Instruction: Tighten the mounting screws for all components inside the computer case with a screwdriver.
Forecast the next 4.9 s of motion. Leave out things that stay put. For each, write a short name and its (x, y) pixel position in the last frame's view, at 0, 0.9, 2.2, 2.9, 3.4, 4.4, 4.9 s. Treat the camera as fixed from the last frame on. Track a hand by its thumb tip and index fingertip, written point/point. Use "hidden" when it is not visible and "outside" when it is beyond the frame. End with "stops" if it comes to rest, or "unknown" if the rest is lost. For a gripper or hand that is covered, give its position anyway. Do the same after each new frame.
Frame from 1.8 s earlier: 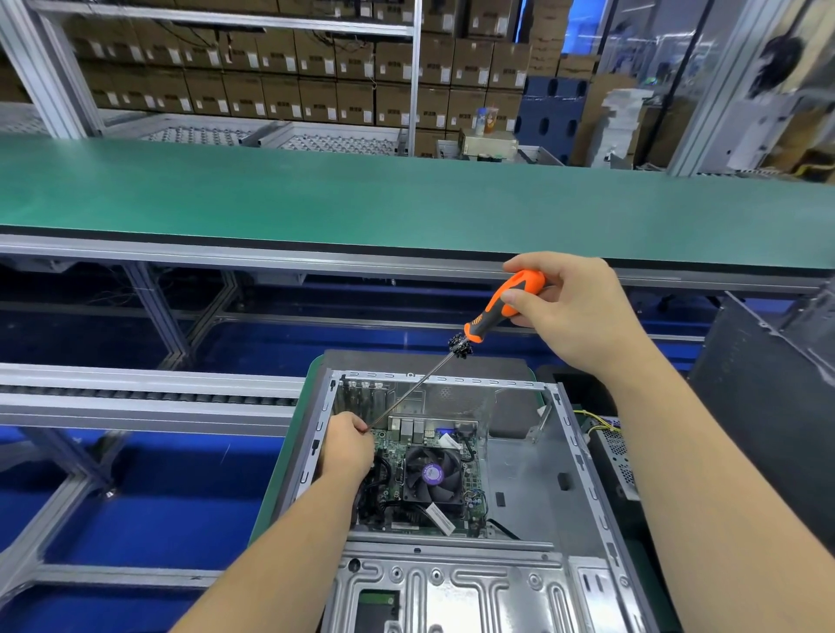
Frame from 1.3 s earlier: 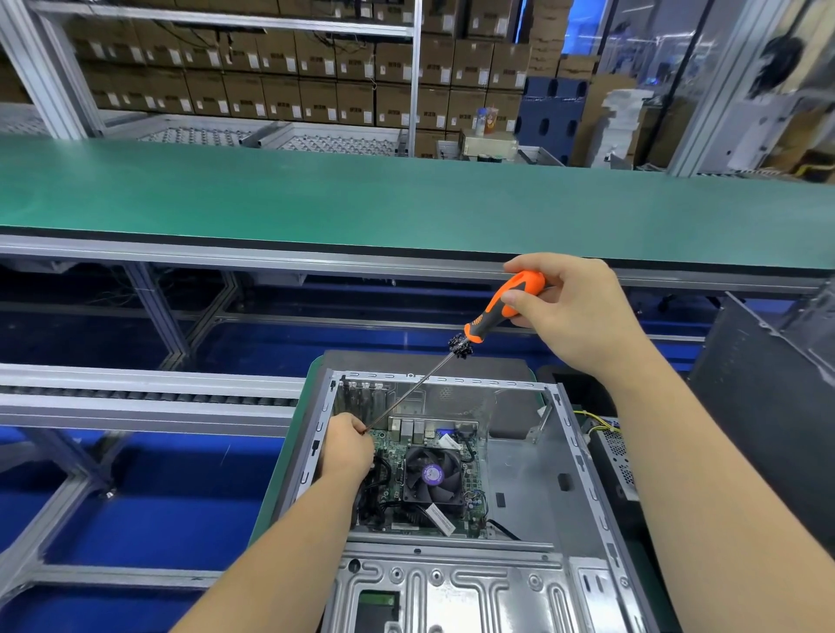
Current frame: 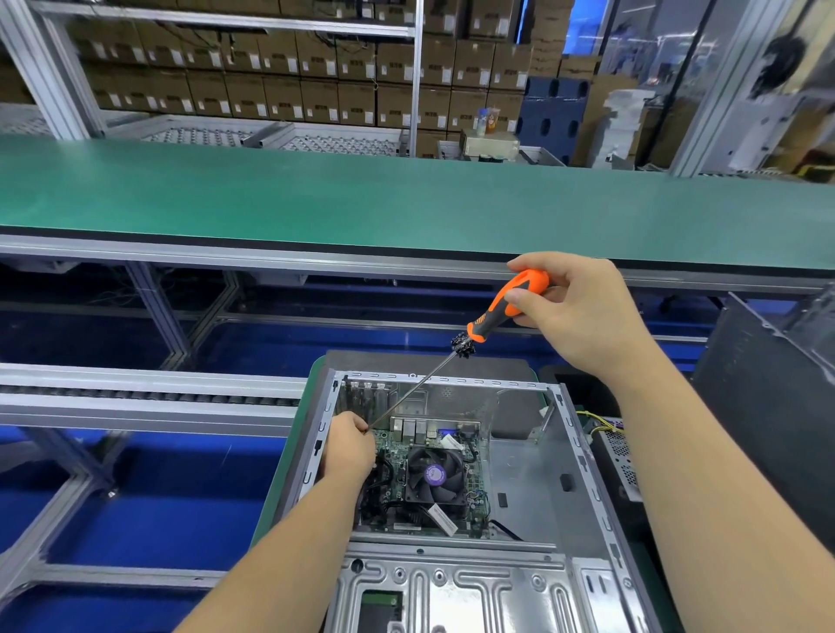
orange and black screwdriver: (476, 333) (476, 333) (450, 346) (448, 354) (456, 342) (477, 345) (477, 347)
left hand: (363, 436)/(365, 433) (364, 437)/(365, 432) (381, 454)/(373, 450) (359, 443)/(359, 446) (356, 442)/(357, 446) (348, 442)/(353, 438) (352, 435)/(356, 440)
right hand: (508, 295)/(506, 269) (508, 295)/(505, 270) (475, 318)/(474, 298) (472, 332)/(469, 312) (481, 320)/(478, 301) (501, 328)/(505, 304) (500, 331)/(504, 307)

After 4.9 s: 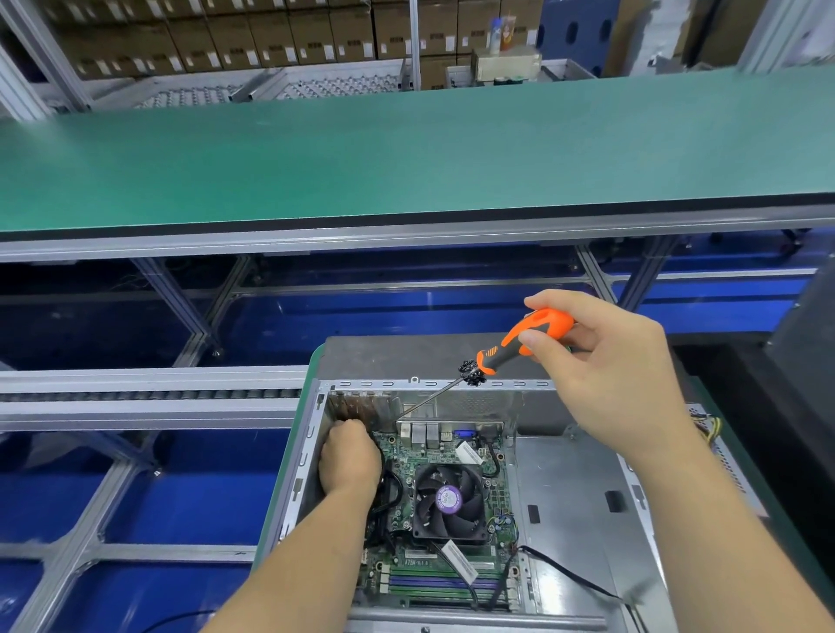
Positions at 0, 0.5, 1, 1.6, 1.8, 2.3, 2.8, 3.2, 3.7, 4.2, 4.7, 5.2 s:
orange and black screwdriver: (485, 363) (479, 367) (484, 371) (480, 370) (477, 373) (478, 373) (488, 370) (512, 367) (537, 342) (471, 336) (462, 334) (462, 335)
left hand: (354, 443)/(360, 446) (354, 446)/(361, 447) (356, 444)/(365, 447) (357, 450)/(366, 451) (356, 450)/(366, 451) (355, 447)/(363, 448) (352, 445)/(360, 443) (369, 439)/(370, 445) (372, 452)/(380, 439) (370, 451)/(381, 445) (372, 449)/(383, 454) (371, 450)/(383, 455)
right hand: (519, 335)/(521, 307) (511, 340)/(514, 310) (518, 344)/(522, 316) (513, 343)/(516, 313) (511, 345)/(514, 318) (511, 343)/(513, 315) (522, 341)/(526, 314) (561, 331)/(567, 305) (609, 263)/(630, 216) (521, 252)/(525, 196) (511, 251)/(512, 197) (511, 252)/(513, 199)

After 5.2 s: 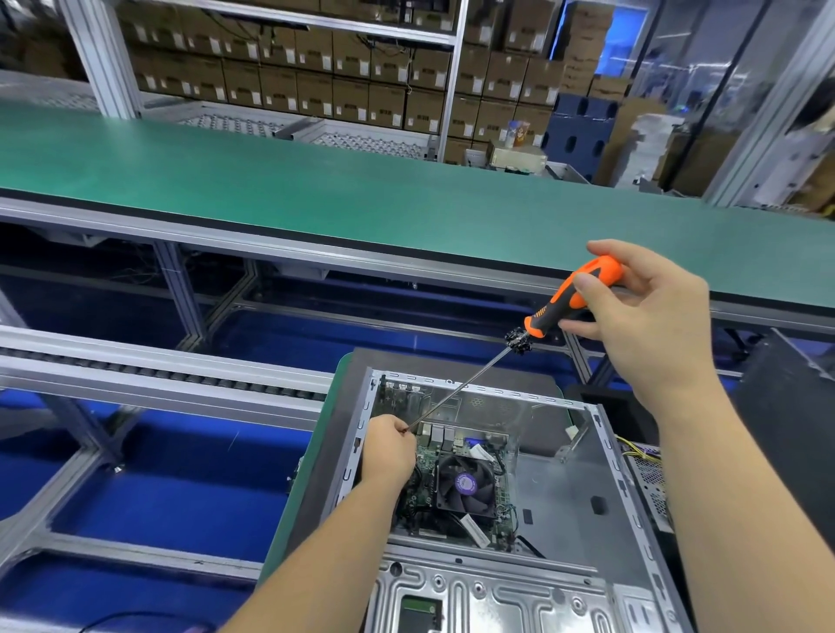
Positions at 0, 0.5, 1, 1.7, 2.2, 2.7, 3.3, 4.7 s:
orange and black screwdriver: (534, 328) (503, 334) (495, 328) (490, 324) (487, 321) (459, 326) (442, 334) (432, 336)
left hand: (404, 437)/(413, 443) (400, 441)/(408, 457) (400, 438)/(403, 451) (401, 435)/(405, 441) (402, 453)/(401, 459) (415, 484)/(407, 469) (421, 482)/(409, 472) (420, 478)/(410, 469)
right hand: (575, 279)/(584, 248) (523, 285)/(540, 256) (520, 284)/(525, 247) (514, 280)/(522, 244) (510, 278)/(521, 241) (478, 288)/(483, 259) (458, 300)/(461, 274) (445, 304)/(447, 279)

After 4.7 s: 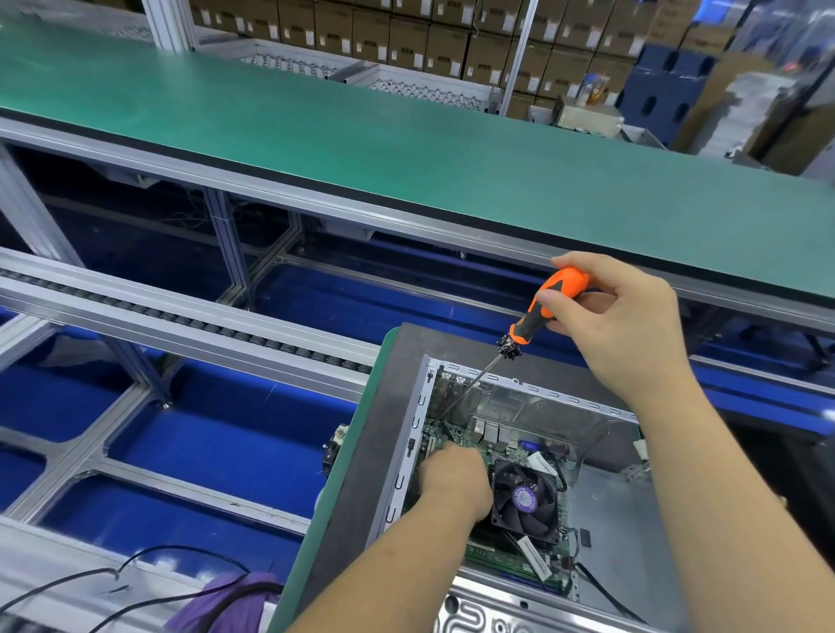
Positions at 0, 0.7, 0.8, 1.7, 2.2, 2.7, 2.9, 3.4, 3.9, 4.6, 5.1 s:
orange and black screwdriver: (518, 335) (510, 335) (509, 334) (494, 321) (483, 319) (492, 322) (483, 319) (487, 323) (486, 321) (490, 323) (492, 328)
left hand: (471, 480)/(460, 466) (479, 413)/(500, 412) (461, 400)/(490, 400) (513, 418)/(515, 438) (467, 366)/(459, 360) (469, 370)/(462, 376) (457, 365)/(459, 375) (462, 366)/(462, 374) stops
right hand: (539, 297)/(548, 267) (523, 290)/(541, 270) (523, 289)/(540, 267) (504, 287)/(504, 243) (467, 270)/(493, 257) (468, 272)/(507, 269) (495, 280)/(480, 243) (499, 277)/(481, 242) (499, 276)/(482, 242) (492, 278)/(491, 251) (488, 279)/(500, 262)

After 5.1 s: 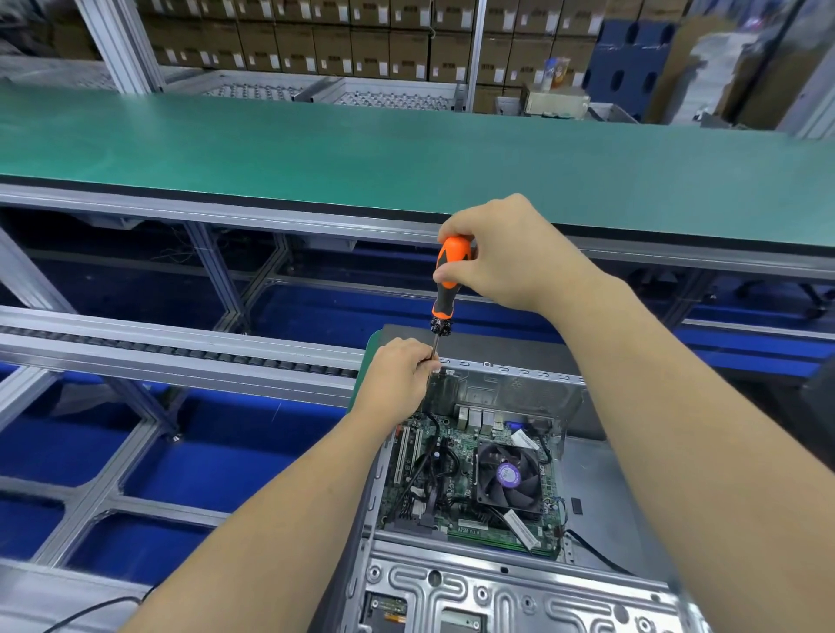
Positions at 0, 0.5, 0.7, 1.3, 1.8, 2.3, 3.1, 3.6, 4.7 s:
right hand: (430, 269)/(442, 252) (428, 269)/(443, 256) (433, 269)/(448, 257) (435, 267)/(450, 255) (441, 271)/(456, 259) (441, 274)/(457, 260) (444, 273)/(459, 263) (442, 272)/(459, 260) (440, 270)/(454, 258)

